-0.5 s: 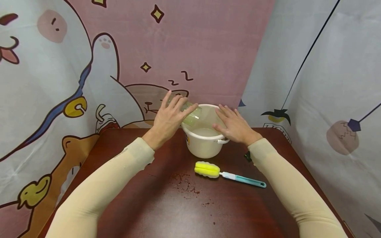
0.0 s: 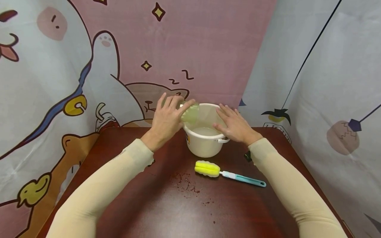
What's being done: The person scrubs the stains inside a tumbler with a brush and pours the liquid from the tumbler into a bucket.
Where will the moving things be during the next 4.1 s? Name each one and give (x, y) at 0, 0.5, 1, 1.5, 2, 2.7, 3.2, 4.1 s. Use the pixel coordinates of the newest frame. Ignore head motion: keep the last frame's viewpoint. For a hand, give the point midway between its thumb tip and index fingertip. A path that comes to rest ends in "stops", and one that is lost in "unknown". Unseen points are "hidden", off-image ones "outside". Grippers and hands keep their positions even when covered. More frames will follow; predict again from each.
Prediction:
translucent green tumbler: (187, 112) (183, 111) (177, 115) (175, 131) (170, 143) (168, 156) stops
left hand: (194, 112) (188, 110) (182, 116) (182, 128) (176, 139) (174, 153) (175, 155) (173, 157)

